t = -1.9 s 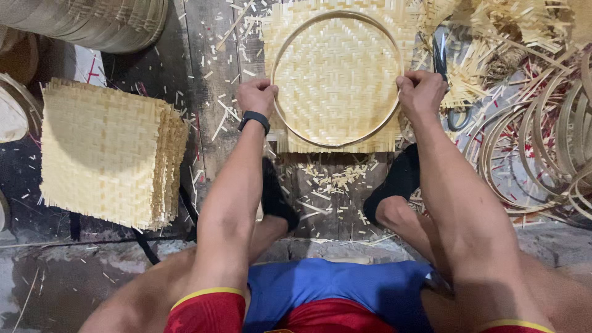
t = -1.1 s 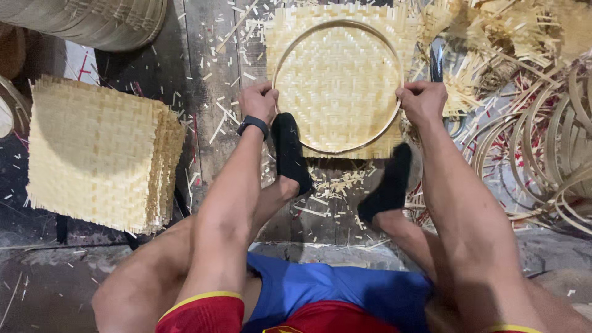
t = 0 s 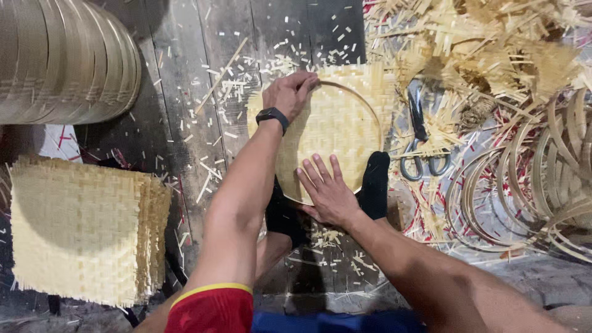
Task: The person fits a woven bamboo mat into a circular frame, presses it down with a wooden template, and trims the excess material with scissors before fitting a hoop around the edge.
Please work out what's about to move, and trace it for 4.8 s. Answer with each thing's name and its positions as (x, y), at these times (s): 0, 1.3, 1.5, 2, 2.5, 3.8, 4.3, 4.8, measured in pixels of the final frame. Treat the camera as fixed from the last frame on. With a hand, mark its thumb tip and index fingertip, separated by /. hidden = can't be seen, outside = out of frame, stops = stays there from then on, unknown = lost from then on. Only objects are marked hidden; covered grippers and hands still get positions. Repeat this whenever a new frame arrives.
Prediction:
bamboo hoop: (326, 142) (325, 146) (323, 145) (325, 144) (322, 150) (323, 143) (318, 130) (313, 145)
left hand: (316, 78)/(314, 77) (326, 71)/(314, 87) (324, 70)/(311, 85) (323, 71)/(309, 90) (313, 63)/(308, 63) (253, 125)/(252, 131) (235, 153)/(234, 148) (236, 131)/(249, 130)
right hand: (303, 206)/(300, 168) (341, 84)/(341, 85) (364, 84)/(371, 82) (373, 91)/(368, 112) (372, 93)/(375, 89) (397, 115)/(406, 93) (425, 201)/(435, 190) (369, 139)/(377, 141)

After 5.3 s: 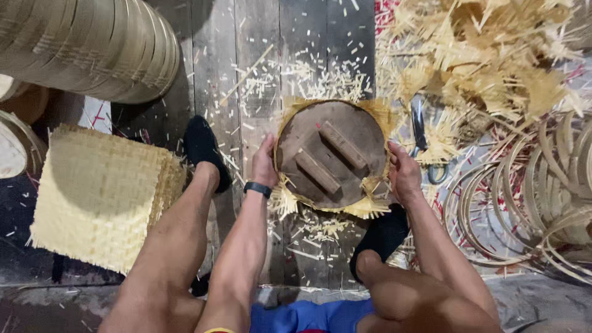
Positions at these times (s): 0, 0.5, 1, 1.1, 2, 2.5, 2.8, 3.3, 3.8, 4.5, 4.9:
bamboo hoop: (332, 154) (327, 156) (331, 157) (329, 157) (330, 162) (329, 166) (328, 168) (328, 171) (330, 176) (327, 175) (325, 176)
woven bamboo mat: (333, 157) (327, 158) (331, 155) (329, 155) (330, 163) (329, 168) (327, 169) (326, 172) hidden hidden hidden
round wooden template: (332, 154) (326, 154) (332, 157) (329, 157) (329, 162) (328, 166) (327, 168) (327, 172) (329, 176) (326, 176) (324, 176)
large metal scissors: (422, 144) (419, 146) (427, 183) (412, 173) (396, 148) (393, 151) (378, 146) (376, 140) (374, 142) (377, 142) (381, 153)
left hand: (269, 135)/(274, 133) (352, 147)/(312, 127) (354, 161)/(309, 128) (352, 161)/(307, 128) (346, 182)/(323, 130) (336, 191)/(333, 135) (334, 197)/(335, 139) (355, 185)/(347, 148) (360, 175)/(344, 159) (358, 194)/(348, 175) (353, 177)/(321, 147)
right hand: (400, 145)/(384, 144) (410, 172)/(434, 160) (413, 197)/(421, 204) (406, 185)/(419, 178) (404, 157)/(419, 162) (400, 160)/(414, 158) (396, 152)/(396, 142) (395, 150)/(400, 152) (390, 148)/(399, 147) (386, 159)/(407, 152) (411, 161)/(418, 163)

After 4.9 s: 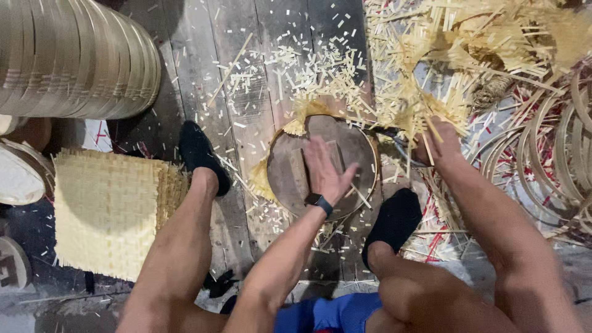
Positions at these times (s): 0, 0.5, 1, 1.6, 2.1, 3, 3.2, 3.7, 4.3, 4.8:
large metal scissors: (388, 131) (390, 128) (384, 129) (366, 124) (364, 121) (379, 126) (371, 131) (373, 125) (376, 126) (507, 41)
left hand: (355, 164)/(316, 136) (346, 177)/(338, 138) (345, 185)/(342, 143) (338, 186)/(349, 151) (336, 192)/(351, 164) (340, 147)/(293, 147) (341, 149)/(293, 146) (349, 166)/(306, 140) (349, 188)/(323, 140) (351, 191)/(328, 140)
right hand: (424, 137)/(432, 138) (402, 141)/(426, 136) (391, 137)/(414, 127) (380, 129)/(401, 121) (386, 131)/(402, 131) (394, 132)/(412, 129) (389, 135)/(394, 132) (390, 135)/(405, 128) (396, 137)/(412, 138) (486, 71)/(486, 63)

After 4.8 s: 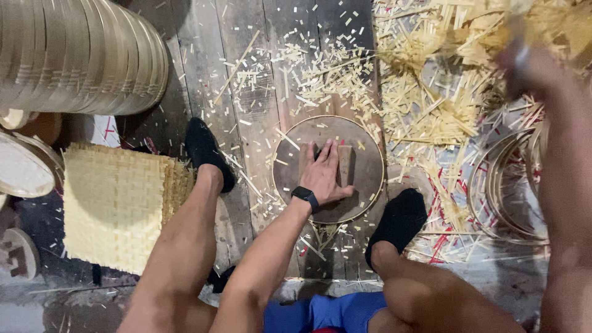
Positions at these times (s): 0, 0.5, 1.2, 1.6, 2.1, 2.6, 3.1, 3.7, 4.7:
bamboo hoop: (328, 169) (329, 171) (335, 171) (334, 173) (326, 172) (330, 174) (329, 172) (341, 143) (341, 134)
round wooden template: (328, 169) (328, 170) (335, 172) (334, 173) (326, 171) (331, 172) (331, 170) (342, 141) (345, 136)
large metal scissors: (518, 42) (388, 135) (442, 113) stops
left hand: (354, 192)/(332, 140) (347, 200)/(341, 147) (351, 122)/(334, 116) (355, 123)/(344, 114) (280, 137)/(277, 144) (285, 148)/(280, 148) (282, 180)/(281, 186) (324, 191)/(322, 195) (306, 162)/(291, 139)
right hand: (495, 72)/(496, 63) (407, 148)/(415, 141) (399, 158)/(408, 153) (381, 161)/(386, 164) (378, 174)/(383, 171) (382, 173)/(386, 171) (383, 170)/(386, 171) (392, 160)/(396, 162) (358, 129)/(362, 129)

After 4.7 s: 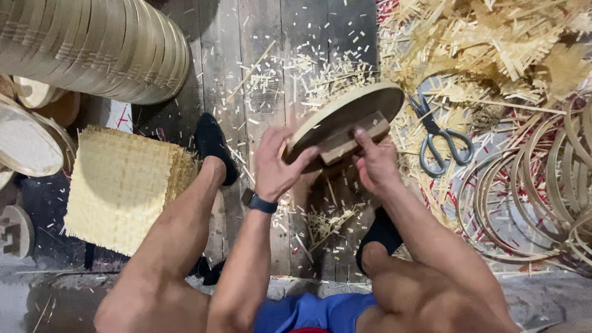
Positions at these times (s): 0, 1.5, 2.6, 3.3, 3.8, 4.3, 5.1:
bamboo hoop: (344, 122) (308, 129) (257, 27) (209, 24) stops
woven bamboo mat: hidden (309, 130) (257, 27) (209, 26) stops
round wooden template: (346, 131) (375, 133) (328, 134) stops
woven bamboo mat: (118, 191) (118, 191) (118, 191) (118, 191) (103, 191) (149, 133) (333, 129)
left hand: (311, 147)/(299, 128) (250, 101)/(245, 104) (263, 106)/(274, 94) (214, 100)/(209, 75) (155, 218)/(139, 214) (151, 194)/(149, 182) (282, 141)/(279, 138)
right hand: (358, 128)/(360, 131) (374, 179)/(362, 173) (374, 202)/(375, 199) (378, 201)/(379, 198) (373, 199)/(377, 199) (381, 191)/(383, 189) (385, 141)/(394, 135)

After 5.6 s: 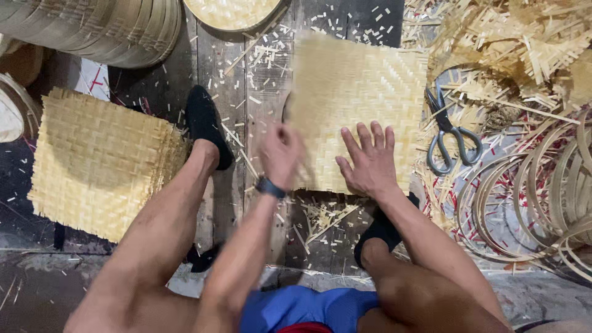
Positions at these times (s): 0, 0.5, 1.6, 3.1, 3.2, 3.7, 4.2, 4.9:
bamboo hoop: hidden hidden outside (379, 241) (382, 237) (352, 84) (360, 180) (360, 89)
left hand: (297, 133)/(291, 130) (291, 130)/(281, 124) (330, 182)/(341, 139) (301, 124)/(310, 177) (297, 123)/(311, 174) (222, 90)/(246, 95) (287, 104)/(283, 133) (245, 97)/(262, 108)
right hand: (339, 158)/(345, 128) (338, 159)/(343, 128) outside (302, 189)/(345, 163) (303, 185)/(346, 160) (513, 85)/(457, 88) (457, 99)/(440, 127) (498, 93)/(457, 104)

